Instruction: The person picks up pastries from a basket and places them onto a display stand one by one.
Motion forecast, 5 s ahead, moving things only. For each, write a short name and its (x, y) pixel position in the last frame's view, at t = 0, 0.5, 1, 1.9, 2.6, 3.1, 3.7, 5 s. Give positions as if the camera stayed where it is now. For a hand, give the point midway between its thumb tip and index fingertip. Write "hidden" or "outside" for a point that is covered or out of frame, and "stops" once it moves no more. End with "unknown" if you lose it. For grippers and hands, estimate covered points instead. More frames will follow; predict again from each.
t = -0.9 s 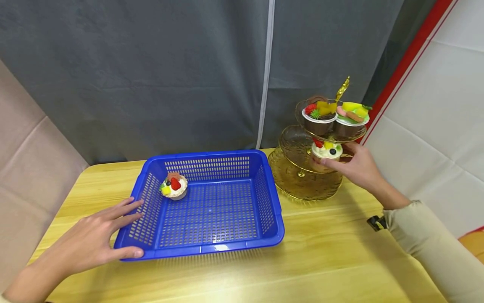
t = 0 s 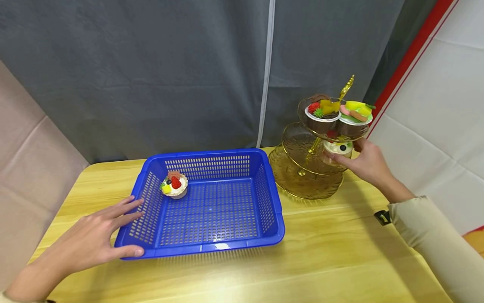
right hand: (339, 147) (348, 140) (378, 119) (289, 121) (227, 152) (196, 162) (183, 171) (170, 190)

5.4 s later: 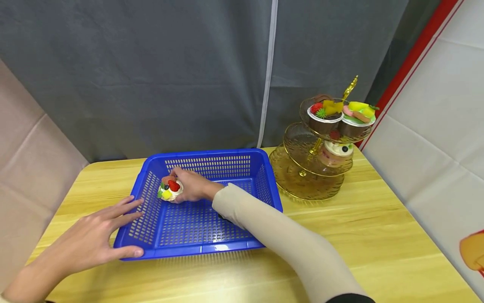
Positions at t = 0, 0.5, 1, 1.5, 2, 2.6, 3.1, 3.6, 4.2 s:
cream tart with strawberry, fruit and wafer: (170, 189) (169, 190) (170, 189) (172, 182) (198, 161) (230, 161) (259, 162) (289, 160) (309, 159)
right hand: (170, 191) (168, 192) (168, 188) (171, 182) (198, 159) (231, 159) (261, 160) (293, 157) (314, 157)

